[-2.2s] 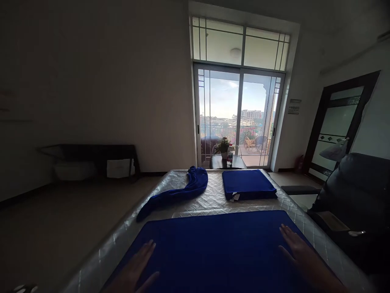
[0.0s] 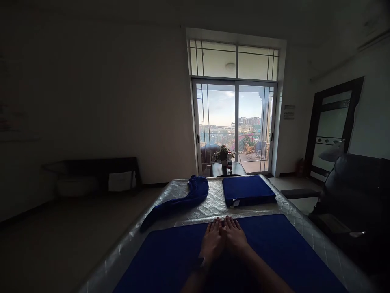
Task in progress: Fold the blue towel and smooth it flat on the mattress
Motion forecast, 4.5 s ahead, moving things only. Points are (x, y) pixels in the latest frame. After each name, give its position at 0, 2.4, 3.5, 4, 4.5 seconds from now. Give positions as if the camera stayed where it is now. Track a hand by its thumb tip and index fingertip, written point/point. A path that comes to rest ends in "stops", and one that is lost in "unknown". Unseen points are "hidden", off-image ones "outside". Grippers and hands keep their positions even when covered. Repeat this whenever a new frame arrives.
left hand: (225, 228)/(222, 220) (224, 237)/(224, 222) (211, 237)/(215, 227) (157, 241)/(163, 229) (165, 236)/(165, 222)
right hand: (222, 234)/(222, 221) (216, 229)/(219, 221) (230, 228)/(234, 219) unknown

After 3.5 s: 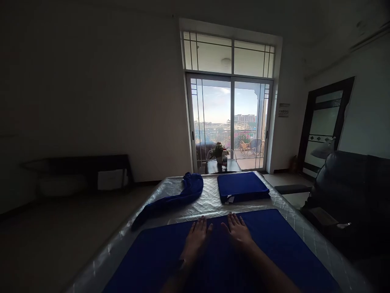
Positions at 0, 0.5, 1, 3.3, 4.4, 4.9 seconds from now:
left hand: (205, 234)/(210, 223) (149, 239)/(156, 227) (157, 234)/(158, 220) (184, 284)/(181, 249) (222, 275)/(215, 250) unknown

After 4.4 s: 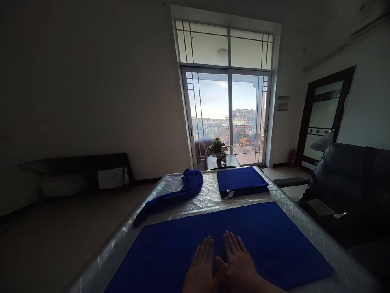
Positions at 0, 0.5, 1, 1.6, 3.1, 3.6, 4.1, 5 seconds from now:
blue towel: (214, 248) (215, 246) (215, 244) (214, 241) (213, 241) (216, 235) (214, 237) (212, 235)
right hand: (218, 259)/(221, 237) (284, 242)/(284, 226) (253, 237)/(254, 220) (214, 247)/(210, 225) (274, 219)/(274, 209) (248, 215)/(244, 207) (213, 222)/(208, 208) (261, 206)/(262, 200)

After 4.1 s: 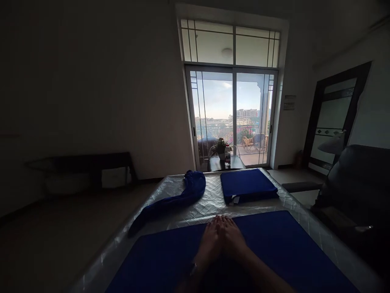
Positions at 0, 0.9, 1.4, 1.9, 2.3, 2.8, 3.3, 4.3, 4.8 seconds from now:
left hand: (224, 226)/(222, 219) (155, 236)/(154, 229) (156, 237)/(152, 227) (157, 239)/(156, 228) (221, 239)/(224, 229) (224, 241)/(229, 227) (229, 236)/(224, 224) (186, 235)/(181, 226) (150, 239)/(149, 231)
right hand: (218, 236)/(212, 218) (273, 217)/(273, 209) (279, 217)/(281, 208) (279, 218)/(279, 209) (225, 242)/(217, 226) (222, 243)/(220, 224) (224, 241)/(222, 224) (259, 221)/(260, 210) (276, 214)/(276, 206)

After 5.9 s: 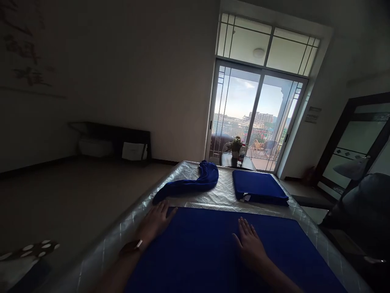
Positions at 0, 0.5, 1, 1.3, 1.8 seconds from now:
blue towel: (224, 251) (224, 250) (233, 253) (233, 254) (230, 256)
left hand: (175, 211)/(170, 203) (175, 210)/(168, 201) (191, 215)/(192, 203) (242, 251)/(241, 229) (168, 229)/(165, 215)
right hand: (234, 235)/(239, 220) (289, 237)/(292, 225) (298, 240)/(300, 227) stops

